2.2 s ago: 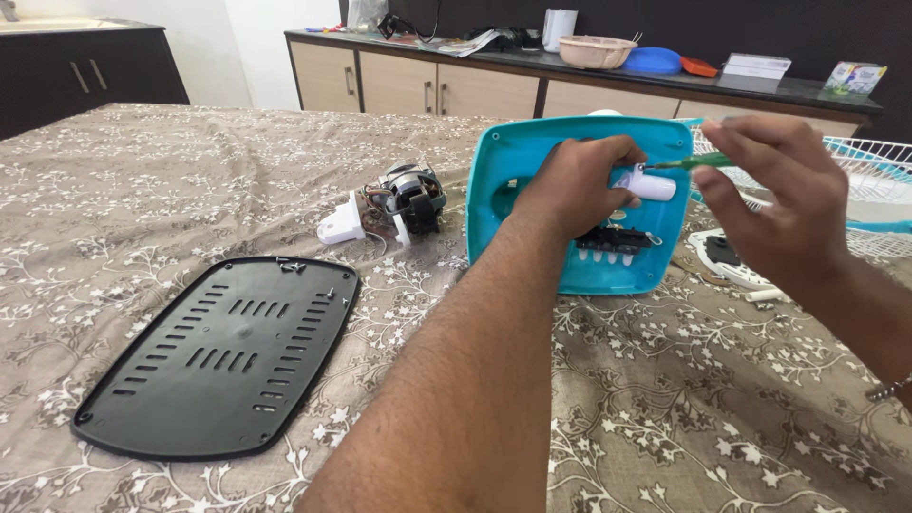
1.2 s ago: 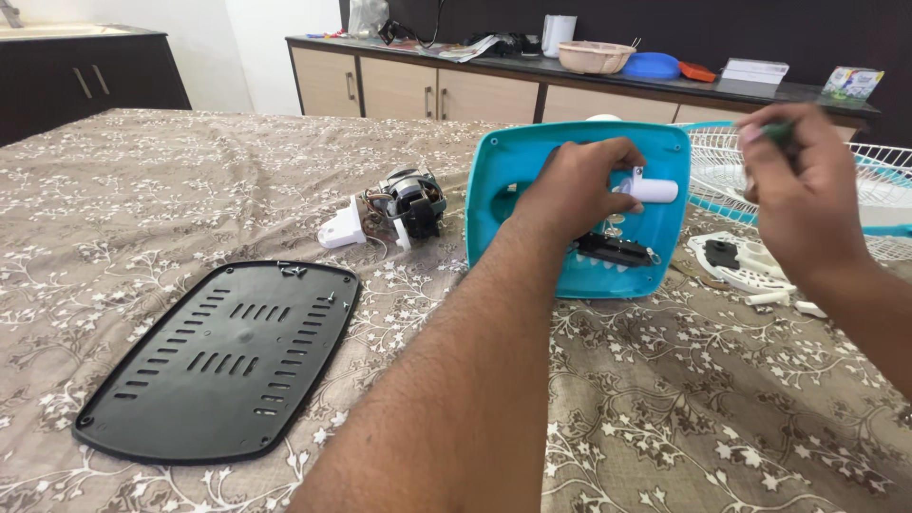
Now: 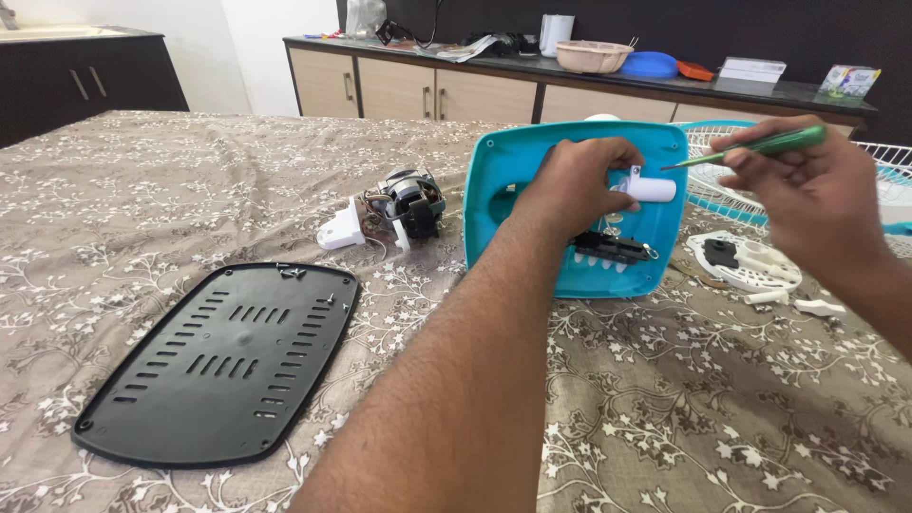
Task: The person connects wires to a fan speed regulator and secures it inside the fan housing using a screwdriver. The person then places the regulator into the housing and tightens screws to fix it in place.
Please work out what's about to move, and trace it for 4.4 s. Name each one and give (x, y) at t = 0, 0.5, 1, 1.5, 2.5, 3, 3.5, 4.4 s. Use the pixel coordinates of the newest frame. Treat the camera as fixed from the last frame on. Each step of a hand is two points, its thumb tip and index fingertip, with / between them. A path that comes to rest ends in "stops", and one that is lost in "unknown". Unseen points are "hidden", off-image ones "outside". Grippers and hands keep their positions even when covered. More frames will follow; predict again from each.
green-handled screwdriver: (748, 148) (768, 136) (708, 166) (703, 167) (706, 162) (707, 165) (703, 160) (684, 181)
right hand: (739, 156)/(736, 142) (768, 146)/(758, 135) (703, 181)/(702, 159) (695, 182)/(692, 160) (695, 177)/(711, 145) (699, 172)/(704, 158) (705, 171)/(727, 132) (685, 205)/(675, 171)

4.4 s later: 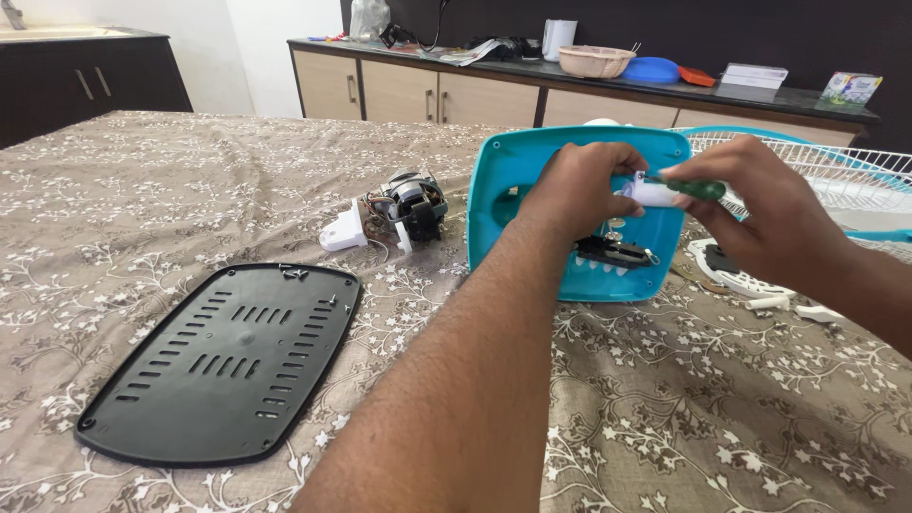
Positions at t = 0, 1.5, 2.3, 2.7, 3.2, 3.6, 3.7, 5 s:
green-handled screwdriver: (687, 185) (704, 255) (699, 280) (690, 240) (714, 167) (683, 187) (682, 188) (655, 221)
white cylindrical capacitor: (653, 194) (674, 202) (601, 172) (601, 187) (579, 246) (544, 238) (543, 239) (543, 210)
black speed regulator switch: (614, 252) (618, 274) (632, 260) (634, 261) (658, 202) (627, 221) (624, 223) (614, 223)
left hand: (637, 219)/(640, 168) (657, 230)/(651, 180) (631, 189)/(580, 182) (612, 194)/(592, 204) (602, 262)/(571, 215) (566, 249)/(549, 224) (564, 244)/(548, 221) (566, 229)/(544, 199)
right hand: (688, 209)/(679, 176) (645, 288)/(664, 252) (664, 247)/(652, 253) (668, 237)/(651, 236) (686, 173)/(673, 170) (652, 192)/(649, 187) (648, 193)/(646, 187) (616, 237)/(639, 185)

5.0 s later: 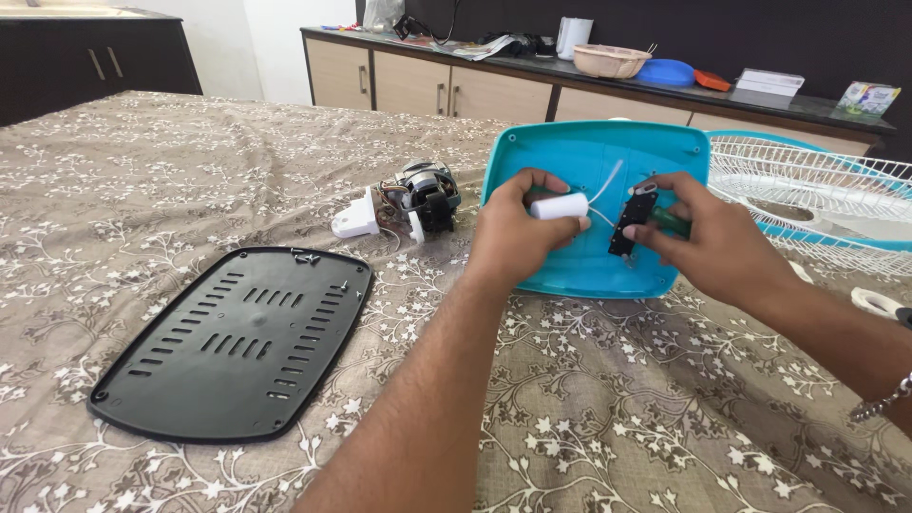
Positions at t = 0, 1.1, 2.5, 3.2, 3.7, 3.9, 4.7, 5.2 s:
green-handled screwdriver: (673, 222) (689, 206) (709, 221) (706, 244) (651, 261) (639, 262) (637, 258) (682, 250)
white cylindrical capacitor: (560, 207) (559, 220) (560, 222) (576, 219) (579, 234) (582, 240) (579, 236) (571, 230)
left hand: (583, 227)/(561, 195) (586, 229)/(571, 205) (590, 233)/(574, 208) (599, 227)/(581, 203) (603, 242)/(586, 218) (607, 248)/(593, 223) (603, 252)/(585, 208) (596, 240)/(575, 211)
right hand: (632, 237)/(657, 186) (649, 213)/(655, 188) (661, 232)/(684, 195) (662, 254)/(679, 239) (617, 265)/(606, 245) (617, 266)/(607, 250) (623, 268)/(616, 246) (725, 221)/(683, 243)

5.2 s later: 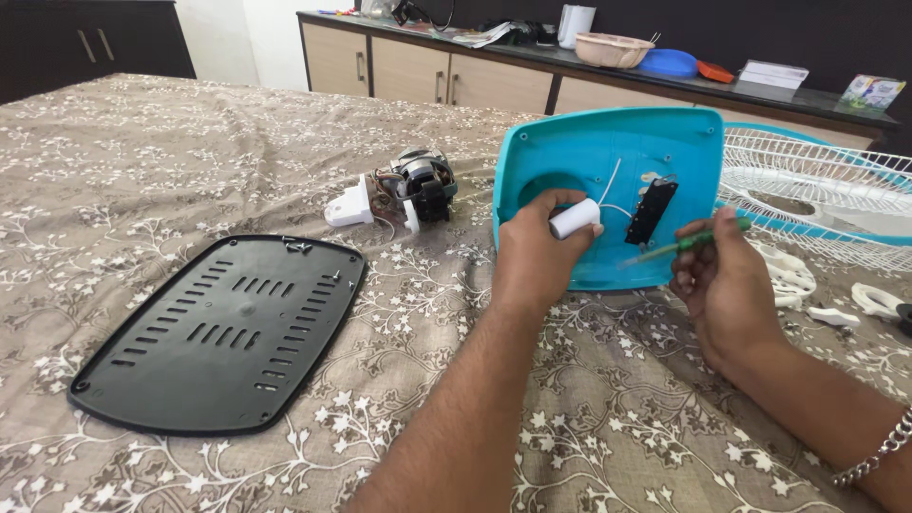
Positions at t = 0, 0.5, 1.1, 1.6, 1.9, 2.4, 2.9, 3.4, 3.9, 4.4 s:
green-handled screwdriver: (687, 242) (674, 236) (663, 254) (717, 232) (717, 235) (706, 215) (726, 198) (732, 201) (710, 201) (660, 221)
white cylindrical capacitor: (574, 219) (579, 215) (580, 218) (579, 214) (573, 206) (582, 207) (588, 201) (602, 207) (592, 202) (600, 200)
black speed regulator switch: (650, 211) (650, 211) (650, 211) (650, 211) (650, 211) (653, 213) (661, 202) (676, 204) (659, 200) (665, 191)
left hand: (600, 230)/(578, 200) (597, 225)/(585, 200) (604, 230)/(580, 207) (597, 228)/(578, 206) (599, 213)/(572, 184) (608, 213)/(588, 192) (610, 205)/(595, 187) (628, 216)/(609, 194) (612, 208)/(588, 192) (614, 204)/(585, 187)
right hand: (732, 212)/(688, 235) (682, 225)/(676, 239) (677, 235)/(646, 246) (697, 220)/(689, 243) (665, 241)/(694, 251) (646, 240)/(685, 236) (677, 208)/(702, 213) (691, 210)/(700, 226) (672, 209)/(690, 229) (626, 232)/(641, 195)

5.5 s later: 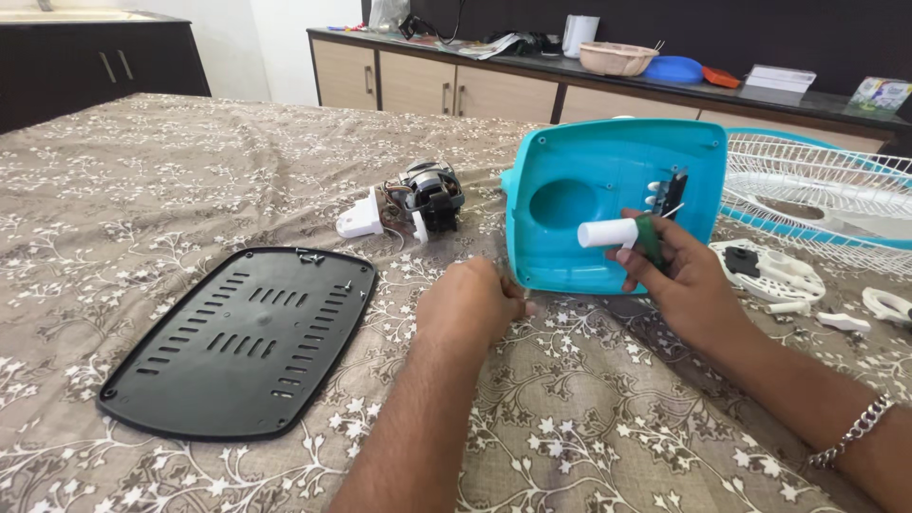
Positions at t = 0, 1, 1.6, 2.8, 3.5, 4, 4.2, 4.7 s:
green-handled screwdriver: (650, 244) (666, 234) (660, 250) (697, 247) (698, 237) (693, 237) (690, 235) (684, 239)
white cylindrical capacitor: (607, 234) hidden hidden (590, 201) (596, 208) (616, 223) stops
left hand: (538, 317)/(512, 307) (639, 238)/(642, 224) (632, 273)/(621, 249) (605, 209)/(583, 178) (608, 218)/(585, 196) (630, 235)/(604, 217) stops
right hand: (622, 260)/(619, 220) (652, 245)/(637, 248) (649, 268)/(643, 266) (666, 259)/(653, 250) (662, 249)/(653, 241) (654, 249)/(646, 243) (652, 249)/(643, 245) (647, 252)/(638, 246)

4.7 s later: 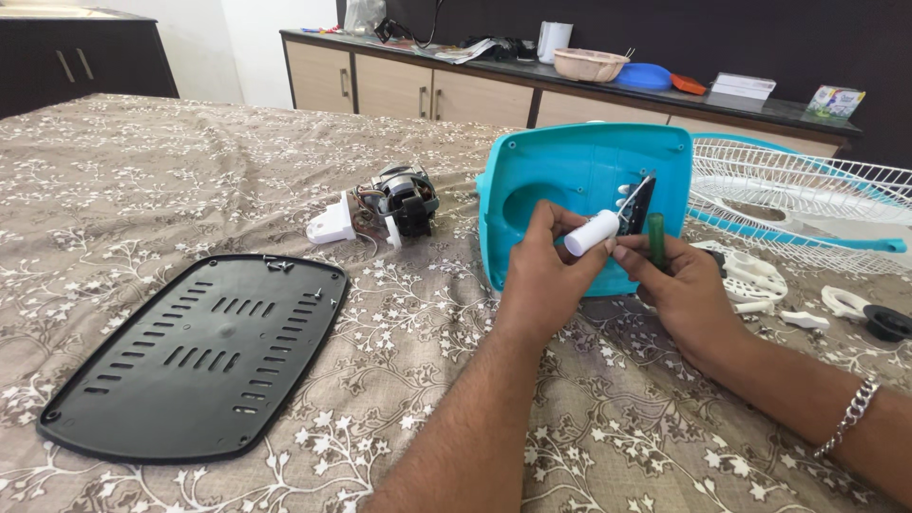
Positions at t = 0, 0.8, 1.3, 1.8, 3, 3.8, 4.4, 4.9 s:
green-handled screwdriver: (657, 244) (642, 249) (640, 248) (638, 250) (652, 257) (625, 255) (647, 245) (630, 246)
white cylindrical capacitor: (591, 234) (590, 239) (593, 241) (584, 244) (557, 233) (557, 236) (578, 233) (557, 240)
left hand: (608, 243)/(579, 228) (616, 253)/(598, 217) (613, 253)/(602, 222) (614, 257)/(594, 227) (575, 241)/(560, 215) (578, 243)/(558, 218) (543, 207)/(524, 185) (569, 259)/(536, 226)
right hand: (621, 256)/(612, 251) (618, 260)/(611, 256) (620, 258)/(611, 254) (617, 263)/(607, 259) (646, 241)/(622, 245) (589, 252)/(581, 237) (606, 233)/(595, 237) (590, 247)/(583, 246)

